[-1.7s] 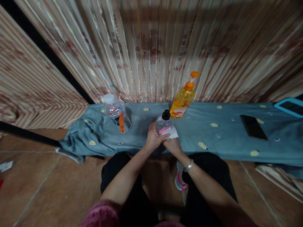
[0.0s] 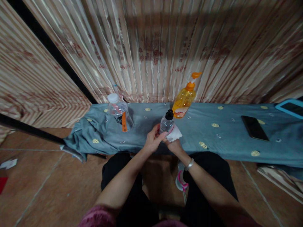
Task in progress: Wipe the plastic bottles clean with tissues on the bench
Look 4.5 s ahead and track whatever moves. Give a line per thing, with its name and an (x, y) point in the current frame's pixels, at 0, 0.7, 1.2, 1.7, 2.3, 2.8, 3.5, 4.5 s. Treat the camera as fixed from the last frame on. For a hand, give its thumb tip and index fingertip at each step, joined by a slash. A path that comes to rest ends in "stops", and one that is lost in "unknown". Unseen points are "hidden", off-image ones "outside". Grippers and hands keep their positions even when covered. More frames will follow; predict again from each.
clear bottle with black cap and pink label: (167, 124) (164, 121) (164, 118) (162, 115) (163, 115) (177, 116) (184, 112) (183, 113)
white tissue: (175, 134) (172, 133) (175, 131) (178, 129) (182, 126) (184, 128) (189, 122) (181, 133)
left hand: (167, 132)/(164, 125) (170, 130)/(163, 123) (170, 127)/(164, 119) (168, 124)/(163, 118) (168, 121)/(164, 116) (179, 126)/(176, 117) (182, 124)/(179, 114) (169, 122)/(163, 114)

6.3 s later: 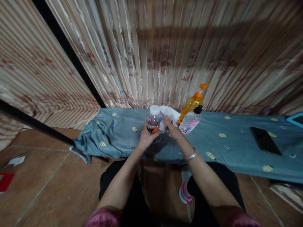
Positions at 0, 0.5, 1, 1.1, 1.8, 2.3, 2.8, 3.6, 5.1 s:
clear bottle with white cap and orange label: (153, 123) (152, 123) (155, 123) (155, 123) (159, 123) (162, 122) (162, 123) stops
white tissue: hidden (166, 119) (169, 122) (168, 121) (170, 122) (168, 134) (173, 126) (168, 137) (174, 128)
left hand: (160, 132)/(153, 122) (160, 133)/(154, 123) (162, 133)/(155, 124) (162, 134)/(155, 124) (167, 134)/(157, 121) (164, 132)/(158, 120) (166, 135)/(158, 118) (166, 137)/(157, 118) (167, 135)/(161, 124)

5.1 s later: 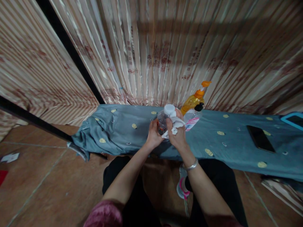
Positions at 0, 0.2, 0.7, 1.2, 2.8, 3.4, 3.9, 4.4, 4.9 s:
white tissue: (176, 125) (176, 125) (177, 130) (178, 126) (174, 131) (174, 130) (175, 127) (173, 131) (172, 128)
right hand: (168, 119)/(168, 112) (168, 118)/(170, 109) (174, 124)/(168, 121) (170, 120)/(167, 117) (173, 124)/(163, 127) (171, 124)/(167, 120) (169, 121)/(170, 112) (170, 125)/(164, 123) (166, 123)/(163, 117)

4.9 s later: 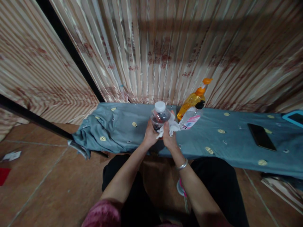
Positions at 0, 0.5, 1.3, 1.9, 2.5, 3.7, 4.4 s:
clear bottle with white cap and orange label: (160, 118) (154, 117) (152, 115) (149, 116) (134, 111) stops
white tissue: (172, 126) (171, 129) (164, 139) (163, 140) (179, 127) (154, 128) (174, 138)
left hand: (163, 130)/(157, 118) (162, 129)/(153, 117) (161, 127)/(151, 115) (157, 127)/(147, 116) (141, 122)/(132, 111) (141, 121)/(131, 110) (140, 124)/(126, 113)
right hand: (166, 121)/(164, 114) (170, 123)/(162, 125) (163, 128)/(161, 129) (161, 132)/(161, 134) (175, 126)/(176, 122) (150, 132)/(148, 123) (174, 142)/(169, 132)

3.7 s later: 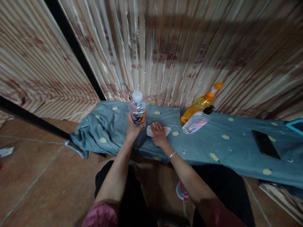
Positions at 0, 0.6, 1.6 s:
white tissue: (157, 131) (177, 142) (160, 144)
left hand: (144, 123)/(134, 110) (143, 126)/(128, 113) (136, 132)/(136, 133)
right hand: (153, 134)/(150, 125) (178, 146)/(172, 135) (157, 152)/(153, 137)

